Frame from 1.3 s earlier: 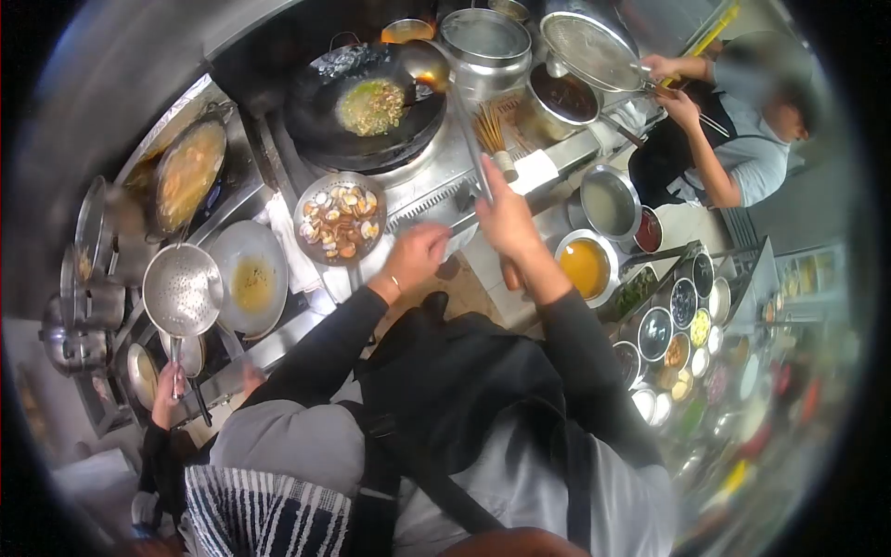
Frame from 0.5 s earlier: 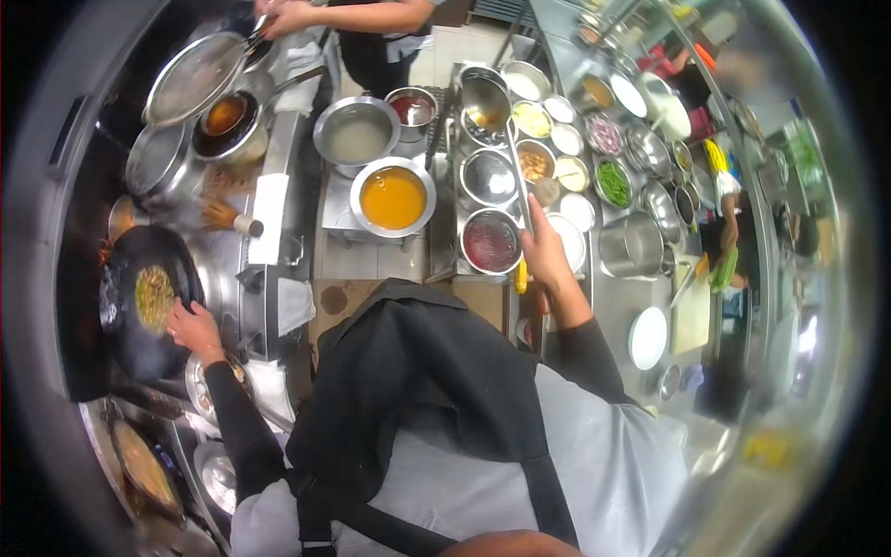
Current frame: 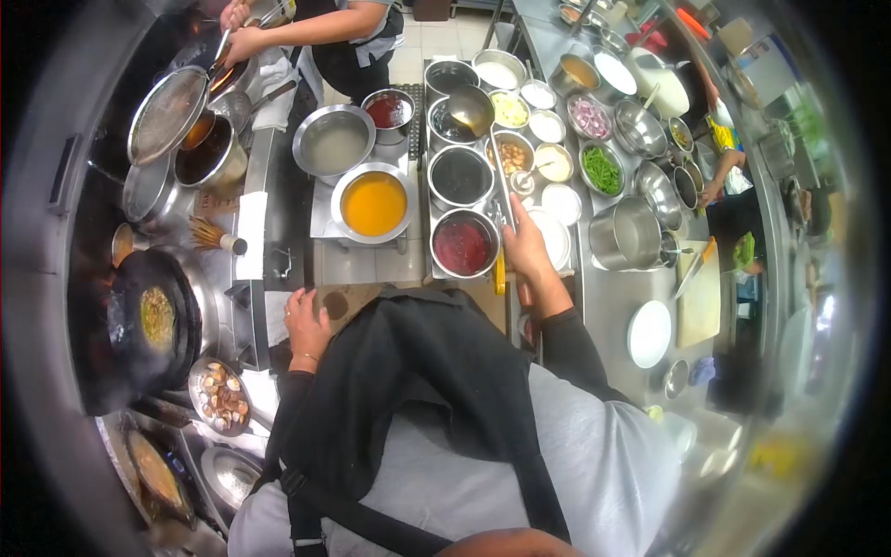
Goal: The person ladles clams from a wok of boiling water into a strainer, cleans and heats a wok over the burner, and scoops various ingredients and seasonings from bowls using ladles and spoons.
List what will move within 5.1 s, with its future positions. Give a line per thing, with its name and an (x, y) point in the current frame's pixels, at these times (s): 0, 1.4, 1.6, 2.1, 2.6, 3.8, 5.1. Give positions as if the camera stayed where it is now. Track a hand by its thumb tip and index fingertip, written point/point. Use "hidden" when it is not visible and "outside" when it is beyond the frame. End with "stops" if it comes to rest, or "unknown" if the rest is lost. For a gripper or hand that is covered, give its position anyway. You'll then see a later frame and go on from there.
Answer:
long steel ladle with wooden handle: (496, 156) (163, 306) (191, 259) (481, 107) (480, 111) (182, 281) (160, 312)
left hand: (321, 311)/(311, 291) (272, 404)/(257, 395) (276, 398)/(262, 389) (296, 345)/(283, 331) (311, 341)/(298, 326) (276, 400)/(261, 393) (236, 420)/(222, 420)
right hand: (504, 226)/(516, 191) (208, 318)/(189, 301) (255, 288)/(233, 261) (488, 159)/(495, 128) (482, 156)/(489, 130) (235, 293)/(214, 270) (187, 301)/(165, 296)

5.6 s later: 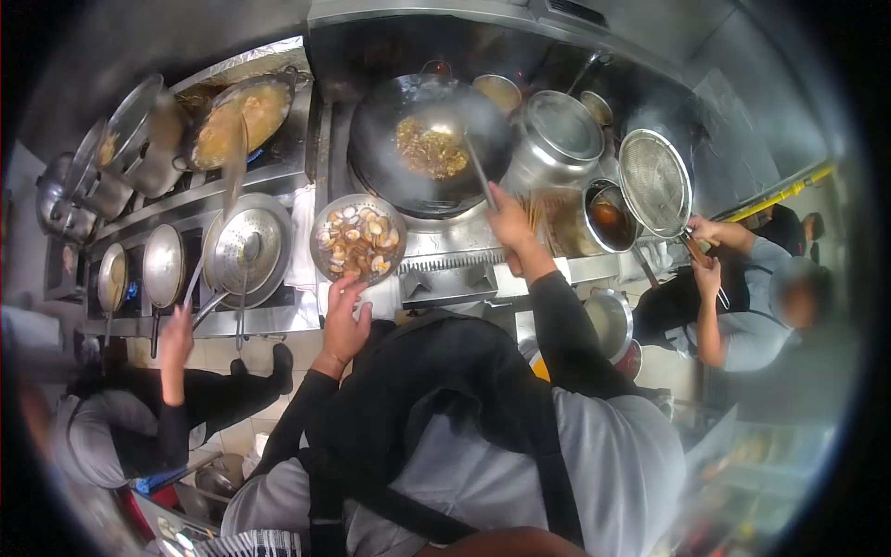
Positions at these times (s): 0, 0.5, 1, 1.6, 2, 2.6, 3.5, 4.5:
long steel ladle with wooden handle: (475, 164) (466, 182) (570, 147) (575, 162) (571, 184) (617, 483) outside outside
small seasoning shaker bottle: hidden hidden hidden hidden hidden (601, 534) (636, 419) (650, 443)
left hand: (367, 306)/(364, 286) (367, 304)/(365, 285) (358, 310)/(355, 290) (341, 290)/(341, 270) (410, 300)/(422, 289) (552, 486)/(569, 475) (631, 419)/(633, 401) (636, 454)/(652, 433)
right hand: (487, 208)/(490, 180) (492, 233)/(490, 200) (558, 171)/(571, 157) (567, 183)/(578, 170) (555, 244)/(580, 216) (552, 521)/(563, 508) outside outside

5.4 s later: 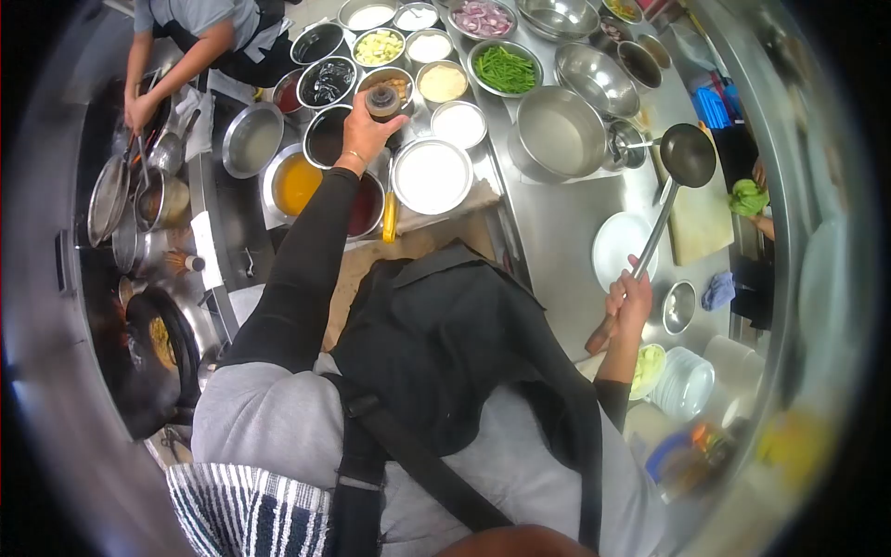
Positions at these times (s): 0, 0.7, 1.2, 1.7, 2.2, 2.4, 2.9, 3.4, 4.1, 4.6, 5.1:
long steel ladle with wooden handle: (661, 220) (650, 198) (629, 256) (623, 272) (624, 227) (613, 188) (596, 164) (577, 149) (389, 44) (458, 95) (465, 183)
small seasoning shaker bottle: (381, 102) (392, 126) stops
small metal seasoning spoon: (416, 17) (416, 17) (416, 17) (415, 9) (391, 8) (393, 8) (393, 28) (404, 37) (356, 26) (389, 25) (412, 65)
left hand: (406, 117)/(376, 94) (388, 92)/(367, 70) outside (408, 3)/(410, 4) (386, 10)/(390, 9) (388, 9)/(392, 7) (383, 21)/(389, 25) (383, 30)/(394, 32) (335, 35)/(342, 32) (376, 30)/(386, 25) (397, 56)/(404, 58)
right hand: (626, 271)/(630, 257) (607, 263)/(614, 246) (567, 318)/(582, 304) (551, 329)/(567, 318) (555, 303)/(569, 290) (554, 277)/(566, 260) (546, 257)/(558, 236) (533, 249)/(554, 222) (388, 104)/(410, 72) (445, 169)/(471, 137) (443, 305)/(477, 261)

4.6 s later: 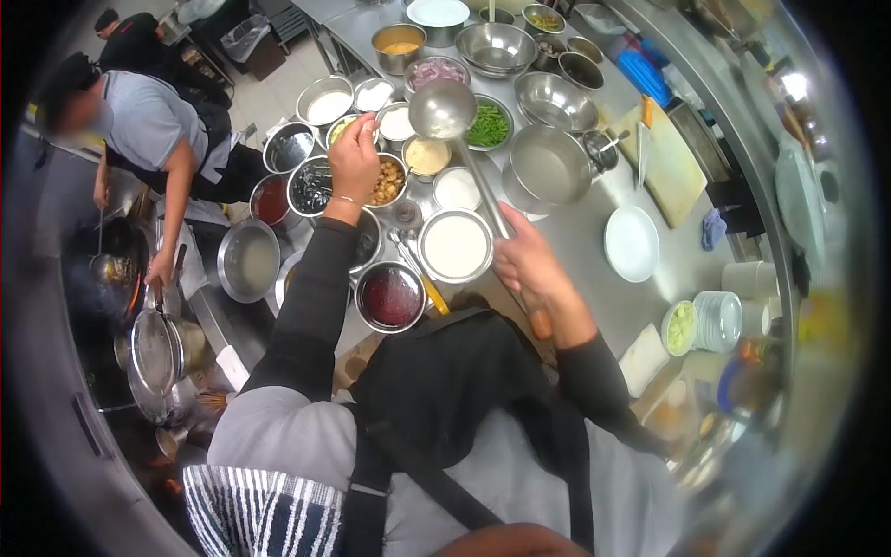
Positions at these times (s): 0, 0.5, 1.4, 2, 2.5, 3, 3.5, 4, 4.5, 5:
long steel ladle with wooden handle: (477, 174) (511, 251) (498, 241) (535, 289) (528, 288) (533, 286) (557, 294) (558, 295) (551, 286) (548, 285)
small metal seasoning spoon: (381, 118) (399, 148) (435, 158) (440, 157) (439, 158) (452, 181) (459, 183) (451, 186) (450, 178) (458, 187)
left hand: (371, 127)/(376, 118) (383, 143)/(387, 143) (399, 157)/(408, 154) (434, 152)/(436, 154) (413, 143)/(421, 147) (442, 179)/(443, 177) (452, 177)/(452, 179) (441, 174)/(443, 179) (424, 164)/(430, 167) (446, 188)/(449, 186)
right hand: (495, 247)/(498, 208) (536, 357)/(543, 310) (516, 321)/(523, 279) (548, 385)/(557, 342) (545, 382)/(552, 337) (553, 376)/(559, 334) (581, 383)/(581, 340) (586, 379)/(586, 338) (582, 371)/(580, 330) (582, 370)/(579, 329)

